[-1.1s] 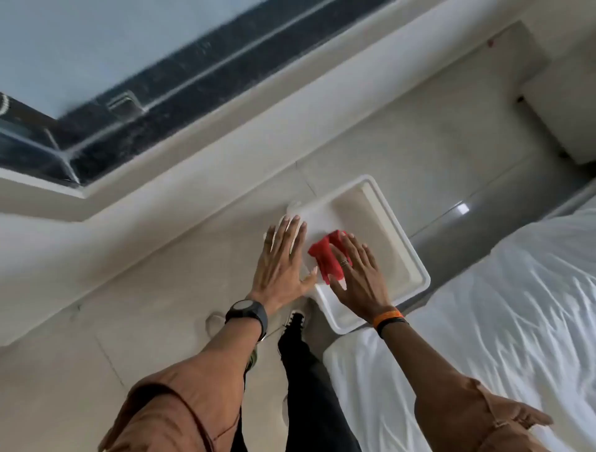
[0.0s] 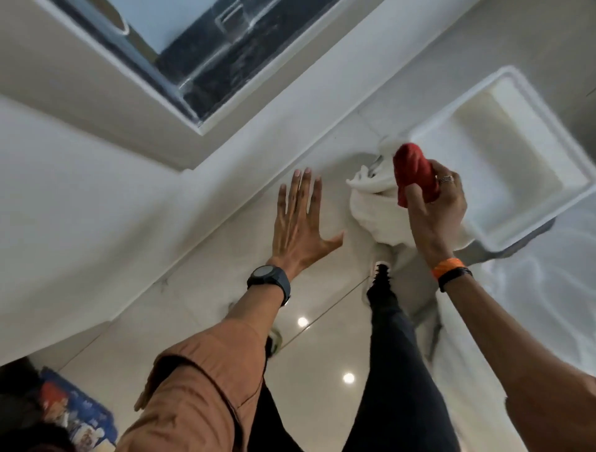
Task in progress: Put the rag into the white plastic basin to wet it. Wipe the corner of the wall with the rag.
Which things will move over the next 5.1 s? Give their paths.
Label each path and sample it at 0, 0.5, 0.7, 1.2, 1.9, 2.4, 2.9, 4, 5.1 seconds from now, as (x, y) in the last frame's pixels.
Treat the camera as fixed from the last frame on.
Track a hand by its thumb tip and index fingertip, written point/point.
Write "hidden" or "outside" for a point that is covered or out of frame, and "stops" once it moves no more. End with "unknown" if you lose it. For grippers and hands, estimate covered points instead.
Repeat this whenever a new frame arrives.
red rag: (414, 173) (261, 258) (250, 254) (238, 229) (223, 242) (219, 245) (246, 219) (241, 219) (199, 254)
left hand: (344, 232)/(314, 179) (218, 272)/(221, 235) (213, 261)/(220, 231) (201, 250)/(214, 231) (198, 245)/(217, 230) stops
right hand: (412, 187)/(422, 167) (271, 248)/(264, 245) (246, 251)/(249, 243) (231, 238)/(236, 225) (210, 248)/(221, 238) (205, 250)/(216, 239) (237, 222)/(248, 214) (238, 218)/(243, 216) (196, 259)/(205, 254)

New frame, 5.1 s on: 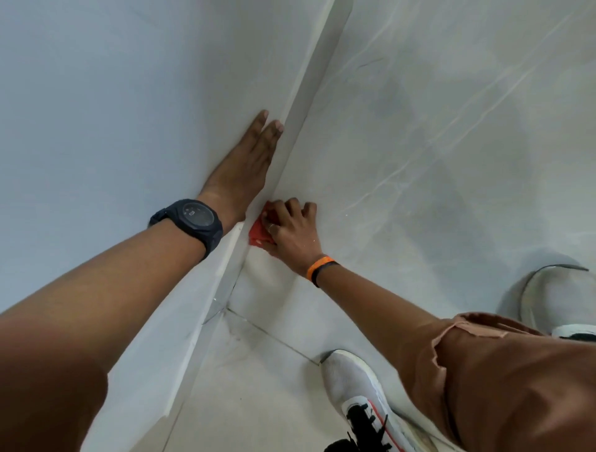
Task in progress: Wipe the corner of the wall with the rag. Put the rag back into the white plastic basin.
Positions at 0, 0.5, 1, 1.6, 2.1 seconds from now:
red rag: (265, 228) (304, 129) (265, 262) hidden hidden
left hand: (248, 205)/(273, 135) (247, 198)/(277, 135) (248, 218)/(270, 139) unknown
right hand: (262, 240)/(277, 224) (301, 151)/(309, 130) (256, 278)/(262, 258) unknown

